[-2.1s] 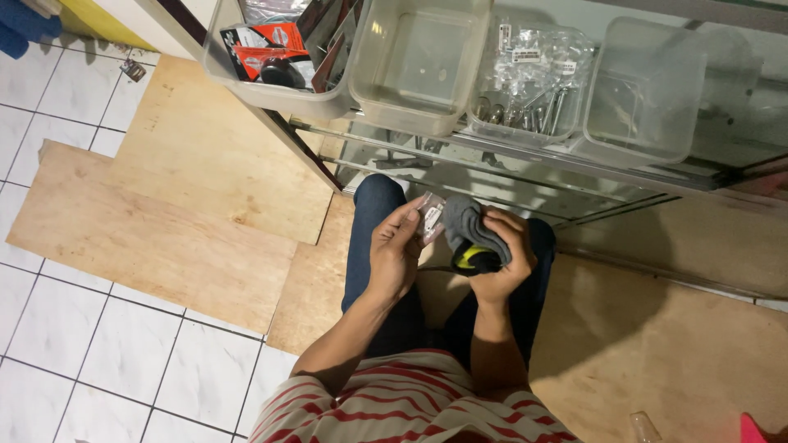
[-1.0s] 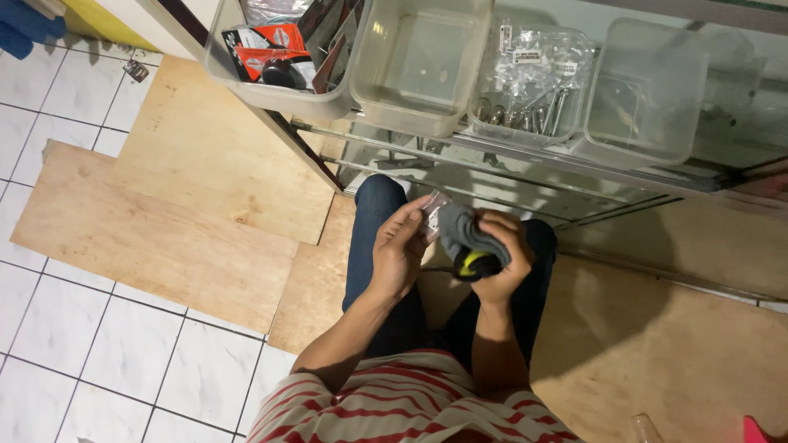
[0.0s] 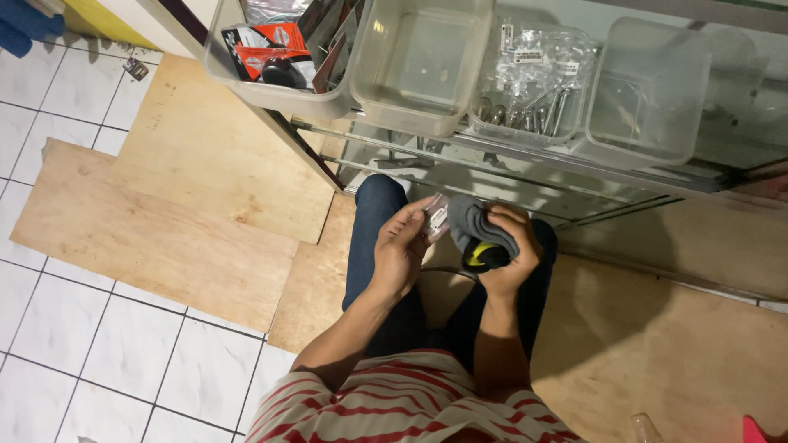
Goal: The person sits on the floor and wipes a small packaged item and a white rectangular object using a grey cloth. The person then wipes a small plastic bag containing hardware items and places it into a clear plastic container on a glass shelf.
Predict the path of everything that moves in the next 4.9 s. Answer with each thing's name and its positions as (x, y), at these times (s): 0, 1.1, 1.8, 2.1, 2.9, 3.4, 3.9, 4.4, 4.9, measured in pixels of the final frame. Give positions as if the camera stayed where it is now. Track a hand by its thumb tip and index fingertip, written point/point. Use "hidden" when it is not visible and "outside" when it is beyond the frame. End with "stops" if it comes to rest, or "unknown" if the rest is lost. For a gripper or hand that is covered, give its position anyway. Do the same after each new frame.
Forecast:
grey cloth with yellow and black patch: (479, 231) (473, 231) (460, 242) (468, 230) (473, 239) (477, 238) (471, 240) (470, 238) (461, 238)
right hand: (474, 228)/(491, 214) (472, 230)/(486, 213) (461, 241)/(467, 224) (466, 238)/(479, 213) (473, 255)/(472, 235) (479, 255)/(477, 237) (475, 259)/(475, 242) (469, 255)/(465, 236) (461, 260)/(458, 240)

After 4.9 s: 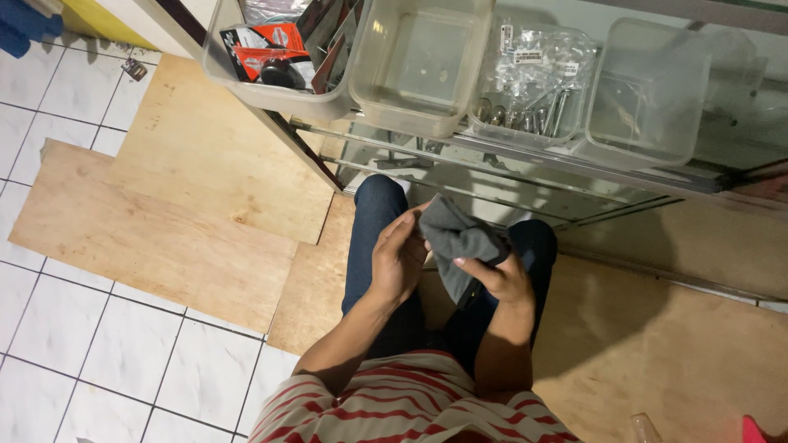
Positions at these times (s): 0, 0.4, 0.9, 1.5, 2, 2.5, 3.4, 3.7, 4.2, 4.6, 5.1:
grey cloth with yellow and black patch: (458, 239) (452, 246) (464, 237) (432, 222) (430, 218) (457, 211) (469, 207) (448, 216) (460, 202) stops
small clear packet with white label: (432, 212) (437, 202) (424, 225) (434, 201) (440, 186) (441, 199) (447, 206) (437, 207) (432, 156) (427, 105) (419, 24)
left hand: (408, 217)/(434, 204) (407, 215)/(437, 204) (406, 216)/(432, 209) (399, 194)/(417, 193) (419, 182)/(437, 175) (426, 197)/(436, 182) (431, 200)/(442, 190) (433, 210)/(435, 197) (400, 59)/(397, 53) unknown
right hand: (459, 261)/(455, 241) (453, 267)/(453, 238) (461, 258)/(458, 241) (430, 234)/(431, 214) (432, 225)/(443, 199) (457, 210)/(472, 197) (470, 208)/(483, 196) (462, 224)/(463, 203) (471, 218)/(473, 192) (464, 213)/(464, 194) (467, 209)/(468, 191)

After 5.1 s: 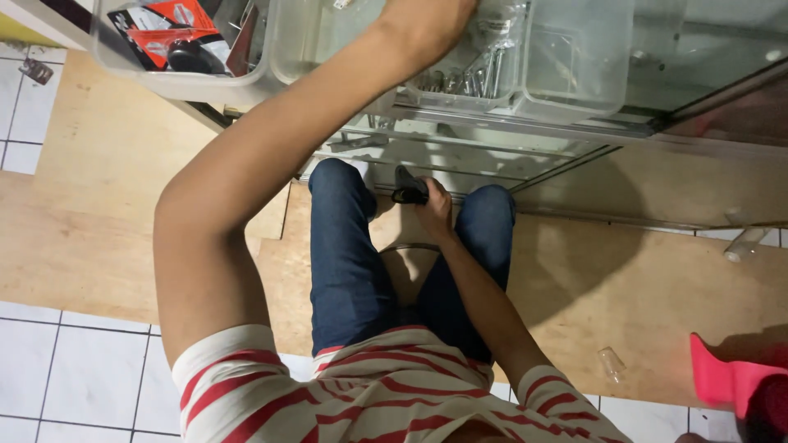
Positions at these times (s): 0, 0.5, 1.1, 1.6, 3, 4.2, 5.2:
grey cloth with yellow and black patch: (409, 187) (415, 190) (396, 216) (389, 225) (399, 222) (381, 234) (400, 227)
small clear plastic bag of hardware: hidden (401, 141) (379, 195) (381, 196) (369, 204) (382, 196) (385, 204)
left hand: (461, 11)/(465, 7) (391, 135)/(389, 142) (380, 196)/(391, 187) (369, 200)/(385, 189) (354, 200)/(372, 190) (366, 202)/(390, 195) (372, 206)/(392, 198)
right hand: (419, 195)/(418, 177) (425, 201)/(428, 177) (405, 217)/(401, 202) (392, 228)/(398, 216) (396, 223)/(409, 211) (382, 238)/(391, 225) (400, 226)/(411, 216)

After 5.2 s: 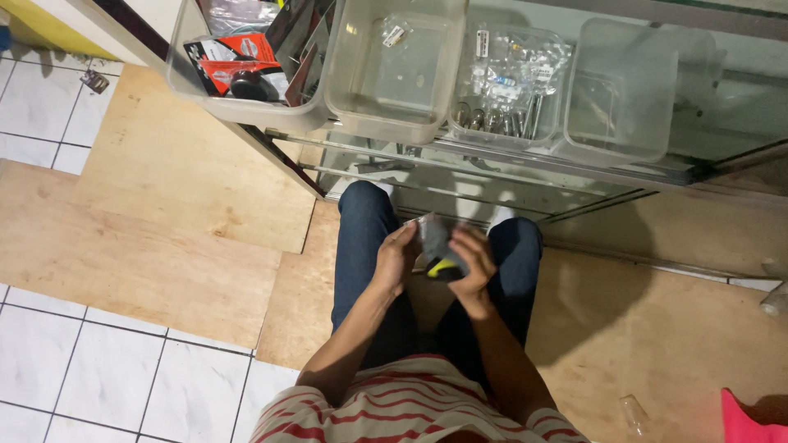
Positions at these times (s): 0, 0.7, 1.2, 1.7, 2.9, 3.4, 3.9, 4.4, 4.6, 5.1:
grey cloth with yellow and black patch: (441, 249) (415, 260) (443, 244) (444, 242) (443, 242) (453, 218) (439, 216) (439, 216) (447, 219) (461, 251)
small clear plastic bag of hardware: (424, 225) (409, 219) (418, 228) (419, 230) (424, 221) (402, 206) (434, 127) (467, 49) stops
small clear plastic bag with metal and blue parts: hidden hidden hidden hidden hidden hidden hidden hidden (548, 97) (445, 198)
left hand: (411, 227)/(431, 220) (392, 216)/(415, 210) (404, 223)/(425, 216) (408, 224)/(428, 217) (414, 224)/(432, 219) (391, 185)/(398, 174) (449, 7)/(439, 2) (524, 73)/(537, 57) (555, 107)/(558, 86) (426, 206)/(449, 187)
right hand: (441, 248)/(453, 239) (416, 261)/(423, 248) (445, 242)/(455, 231) (446, 242)/(454, 229) (447, 243)/(456, 232) (465, 229)/(463, 207) (449, 227)/(449, 207) (450, 223)/(449, 206) (456, 228)/(456, 207) (473, 255)/(483, 245)

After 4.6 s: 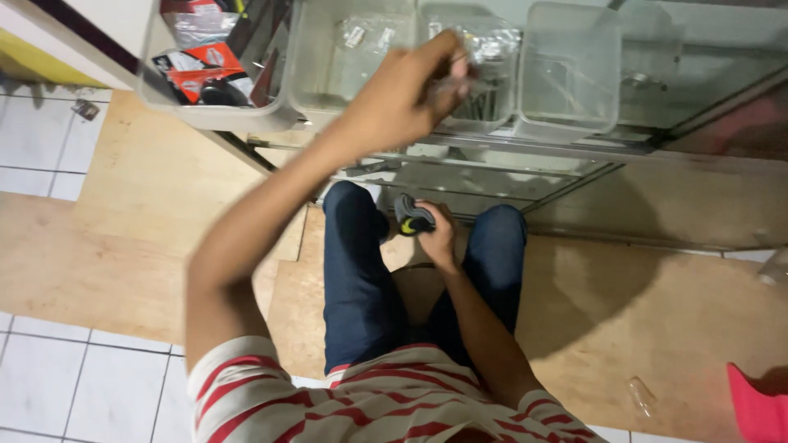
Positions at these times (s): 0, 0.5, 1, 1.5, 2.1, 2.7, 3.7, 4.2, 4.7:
grey cloth with yellow and black patch: (412, 215) (401, 239) (405, 247) (410, 243) (410, 250) (392, 251) (424, 225) (426, 215) (420, 208)
small clear plastic bag with metal and blue parts: (453, 81) (387, 191) (386, 201) (382, 204) (379, 206) (385, 207) (387, 215) stops
left hand: (462, 90)/(459, 69) (367, 200)/(391, 181) (363, 207)/(390, 188) (358, 213)/(385, 194) (358, 216)/(383, 195) (363, 217)/(389, 200) (368, 219)/(393, 203) (364, 221)/(389, 208) (362, 218)/(387, 207)
right hand: (423, 224)/(419, 203) (413, 242)/(421, 231) (411, 239)/(425, 230) (408, 252)/(426, 227) (409, 246)/(431, 238) (403, 267)/(415, 242) (426, 217)/(442, 209) (422, 212)/(441, 201) (419, 212)/(432, 198)

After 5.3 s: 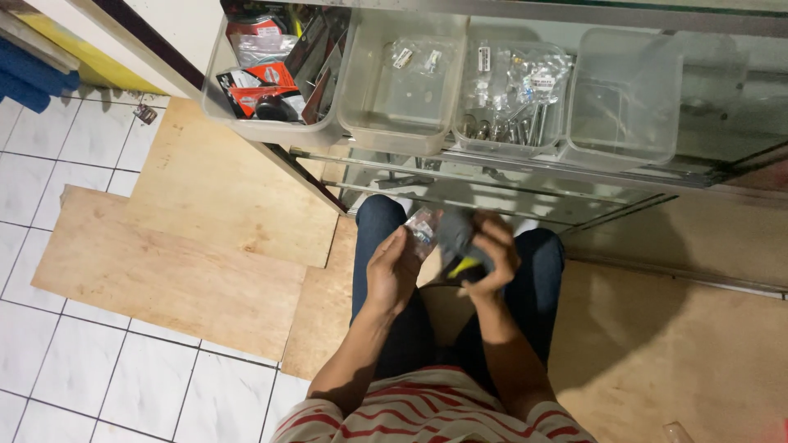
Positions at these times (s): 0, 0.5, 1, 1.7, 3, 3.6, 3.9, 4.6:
grey cloth with yellow and black patch: (461, 245) (467, 242) (471, 235) (443, 255) (433, 257) (442, 249) (424, 239) (401, 243)
small clear plastic bag with metal and blue parts: (421, 230) (420, 229) (422, 230) (433, 219) (427, 222) (421, 222) hidden hidden
left hand: (403, 227)/(433, 215) (398, 227)/(428, 213) (400, 231)/(428, 216) (413, 236)/(437, 224) (406, 236)/(433, 225) (404, 234)/(431, 221) (398, 229)/(413, 213) (424, 265)/(412, 229)
right hand: (461, 238)/(480, 228) (464, 232)/(487, 227) (460, 231)/(482, 223) (451, 260)/(464, 245) (439, 259)/(450, 255) (441, 245)/(455, 241) (429, 243)/(438, 227) (409, 278)/(417, 223)

